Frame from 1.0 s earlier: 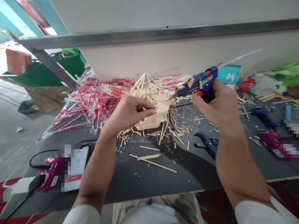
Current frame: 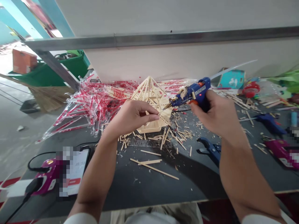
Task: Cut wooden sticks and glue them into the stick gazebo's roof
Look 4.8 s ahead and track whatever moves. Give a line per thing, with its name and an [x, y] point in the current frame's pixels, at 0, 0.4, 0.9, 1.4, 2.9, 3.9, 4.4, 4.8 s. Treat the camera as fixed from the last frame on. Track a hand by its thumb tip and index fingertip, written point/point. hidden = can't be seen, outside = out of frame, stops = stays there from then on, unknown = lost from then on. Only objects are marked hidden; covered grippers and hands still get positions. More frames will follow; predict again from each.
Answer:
blue hot glue gun with orange trigger: [195, 94] [193, 94] [197, 92] [186, 88] [181, 89] [211, 81] [198, 116] [203, 119]
short wooden stick: [163, 118] [163, 118] [160, 116] [147, 105] [144, 106] [141, 107] [146, 107] [149, 106]
left hand: [159, 117]/[159, 117] [159, 117]/[158, 118] [156, 114]/[154, 114] [143, 107]/[141, 107] [139, 105]/[137, 106] [141, 101]/[140, 101] [146, 99]/[144, 99] [149, 97]/[147, 97]
right hand: [192, 105]/[204, 107] [192, 104]/[203, 107] [190, 103]/[203, 103] [186, 97]/[190, 97] [184, 98]/[183, 91] [198, 95]/[207, 96] [195, 116]/[201, 115] [149, 113]/[147, 118]

